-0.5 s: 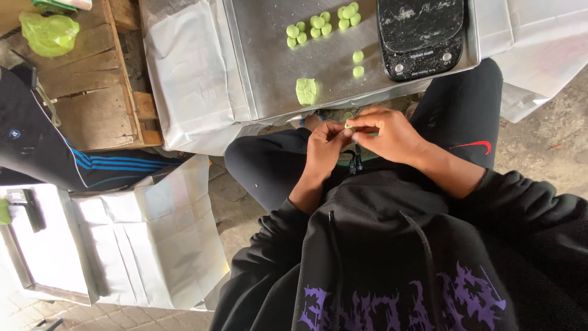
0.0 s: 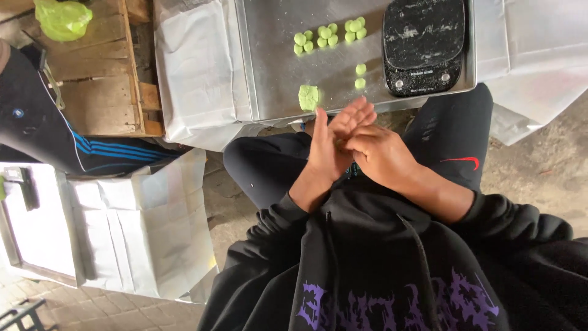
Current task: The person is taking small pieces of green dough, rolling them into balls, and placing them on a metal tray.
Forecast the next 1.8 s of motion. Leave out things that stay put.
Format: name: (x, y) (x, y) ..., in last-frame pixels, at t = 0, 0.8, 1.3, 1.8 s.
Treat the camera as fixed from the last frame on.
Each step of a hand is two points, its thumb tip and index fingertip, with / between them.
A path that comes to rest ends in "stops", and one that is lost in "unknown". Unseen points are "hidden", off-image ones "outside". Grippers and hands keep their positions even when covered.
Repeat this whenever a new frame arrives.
left hand: (312, 107)/(358, 95) (280, 130)/(337, 98) (214, 125)/(282, 57) (256, 96)/(307, 63)
right hand: (345, 146)/(342, 143) (278, 171)/(261, 95) (248, 230)/(198, 137) (286, 138)/(307, 93)

